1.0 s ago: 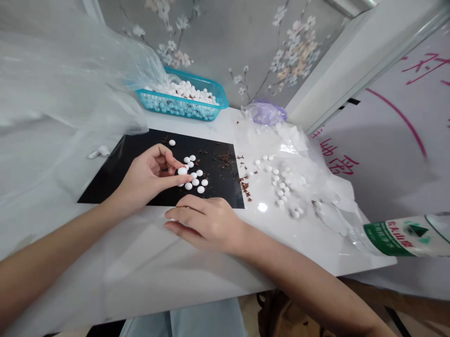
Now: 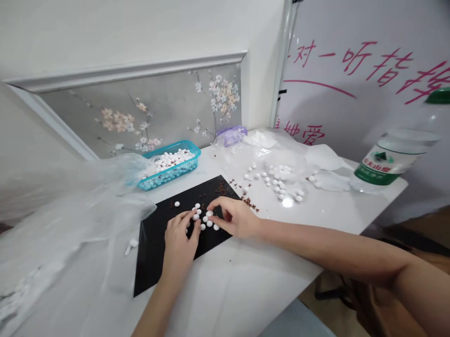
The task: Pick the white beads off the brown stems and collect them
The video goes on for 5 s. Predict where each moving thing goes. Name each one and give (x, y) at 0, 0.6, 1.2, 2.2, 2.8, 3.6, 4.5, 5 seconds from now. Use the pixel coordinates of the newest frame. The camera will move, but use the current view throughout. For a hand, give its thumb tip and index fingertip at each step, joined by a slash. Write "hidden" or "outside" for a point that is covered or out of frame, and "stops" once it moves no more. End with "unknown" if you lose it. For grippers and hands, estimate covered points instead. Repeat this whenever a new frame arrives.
left hand: (199, 221)/(197, 212) (195, 215)/(192, 203) (212, 219)/(208, 212) (203, 215)/(200, 213) (203, 215)/(202, 213) (206, 215)/(203, 211) (209, 218)/(207, 213) (210, 220)/(207, 216)
right hand: (211, 220)/(209, 213) (209, 228)/(207, 223) (212, 224)/(210, 209) (249, 188)/(242, 189) (249, 196)/(242, 194) (211, 211)/(214, 211) (211, 214)/(212, 211) (212, 218)/(213, 213)

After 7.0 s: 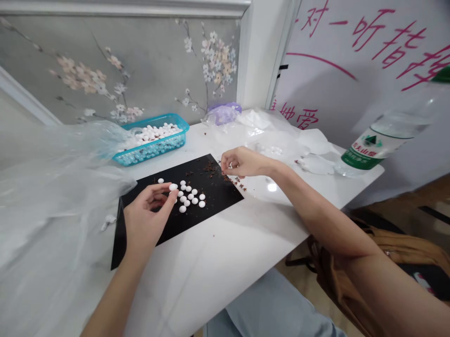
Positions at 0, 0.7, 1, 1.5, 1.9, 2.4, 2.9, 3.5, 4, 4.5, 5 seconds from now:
white bead: (173, 187) (193, 193) (195, 194) (195, 191) (194, 191) hidden hidden hidden hidden hidden hidden
white bead: hidden hidden hidden hidden hidden hidden hidden (185, 186) (190, 191) stops
left hand: (177, 192)/(171, 186) (193, 200)/(190, 194) (193, 201)/(192, 193) (194, 202)/(193, 193) (190, 200)/(190, 195) (161, 194)/(161, 188) (175, 193)/(179, 186) (186, 189)/(185, 185) (191, 194)/(189, 189) (191, 196)/(190, 192) (192, 197)/(190, 194)
right hand: (229, 174)/(226, 173) (213, 190)/(210, 194) (197, 206)/(200, 203) (244, 163)/(241, 158) (255, 166)/(250, 161) (215, 193)/(212, 197) (209, 185)/(209, 189) (199, 187)/(195, 186) (196, 192)/(197, 191) (195, 195)/(192, 188) (195, 196)/(197, 190)

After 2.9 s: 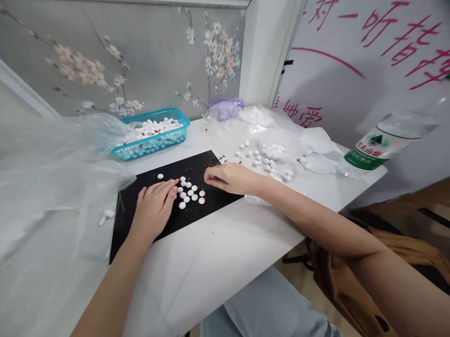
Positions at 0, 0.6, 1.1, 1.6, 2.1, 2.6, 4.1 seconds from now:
white bead: hidden (184, 182) (190, 187) (190, 188) (190, 190) (159, 188) hidden
left hand: (175, 189)/(179, 182) (186, 186)/(185, 181) (190, 190)/(188, 185) (191, 192)/(190, 188) (192, 194)/(190, 190) (159, 190)/(156, 193) (167, 191)/(166, 189)
right hand: (210, 182)/(209, 186) (199, 183)/(195, 182) (196, 189)/(197, 188) (195, 191)/(192, 184) (195, 192)/(197, 187) (246, 161)/(244, 161) (245, 148)/(243, 147)

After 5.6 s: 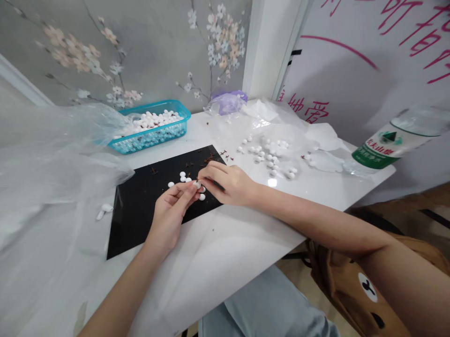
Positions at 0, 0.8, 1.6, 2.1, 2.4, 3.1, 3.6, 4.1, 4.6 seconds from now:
white bead: (198, 184) (194, 186) (184, 179) hidden hidden hidden hidden hidden hidden
left hand: (196, 186)/(196, 185) (193, 187)/(193, 193) (181, 182)/(181, 183) (162, 186)/(160, 188) (162, 188)/(159, 187) (180, 187)/(182, 180) (194, 189)/(192, 184) (196, 192)/(188, 189) (198, 196)/(190, 192)
right hand: (204, 181)/(199, 181) (198, 194)/(194, 184) (208, 165)/(207, 155) (239, 173)/(234, 173) (236, 170)/(235, 174) (224, 168)/(226, 171) (200, 182)/(206, 185) (199, 186)/(205, 189) (198, 188)/(203, 189)

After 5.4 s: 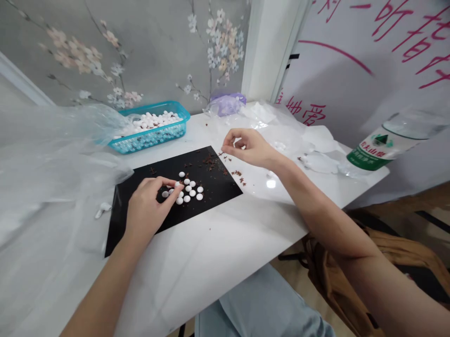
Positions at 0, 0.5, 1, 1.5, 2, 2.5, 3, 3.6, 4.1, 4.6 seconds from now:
white bead: (181, 186) (164, 182) hidden hidden hidden hidden hidden hidden hidden hidden
white bead: (181, 174) (181, 174) (181, 174) (198, 156) (189, 180) (193, 182) (192, 183) hidden hidden hidden
left hand: (181, 188)/(176, 188) (167, 183)/(163, 184) (187, 183)/(190, 173) (198, 159)/(201, 158) (188, 185)/(184, 179) (192, 187)/(189, 183) (191, 188)/(189, 186) (149, 184)/(145, 186) (156, 186)/(154, 184) (183, 200)/(183, 195)
right hand: (223, 153)/(226, 153) (238, 172)/(234, 175) (228, 166)/(225, 170) (221, 157)/(220, 159) (198, 174)/(200, 176) (195, 183)/(199, 184) (192, 191)/(199, 184) (243, 174)/(250, 171) (233, 170)/(232, 171) (220, 167)/(221, 170)

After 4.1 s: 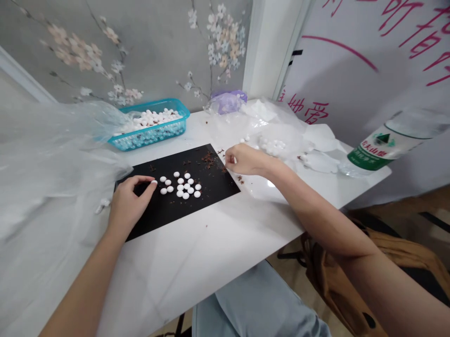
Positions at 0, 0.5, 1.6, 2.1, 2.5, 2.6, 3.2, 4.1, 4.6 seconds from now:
white bead: hidden (180, 191) (187, 187) (188, 188) (197, 188) (194, 187) (186, 184) stops
left hand: (154, 183)/(153, 181) (180, 197)/(180, 192) (190, 192)/(185, 187) (190, 195)/(185, 189) (197, 194)/(193, 190) (192, 191)/(190, 184) (187, 187)/(184, 184) (186, 185)/(188, 184) (187, 187)/(187, 177)
right hand: (231, 168)/(230, 169) (217, 165)/(218, 168) (194, 184)/(197, 188) (195, 184)/(197, 187) (196, 186)/(197, 186) (195, 181)/(198, 182) (190, 189)/(190, 182) (191, 191)/(192, 181) (195, 177)/(201, 175)

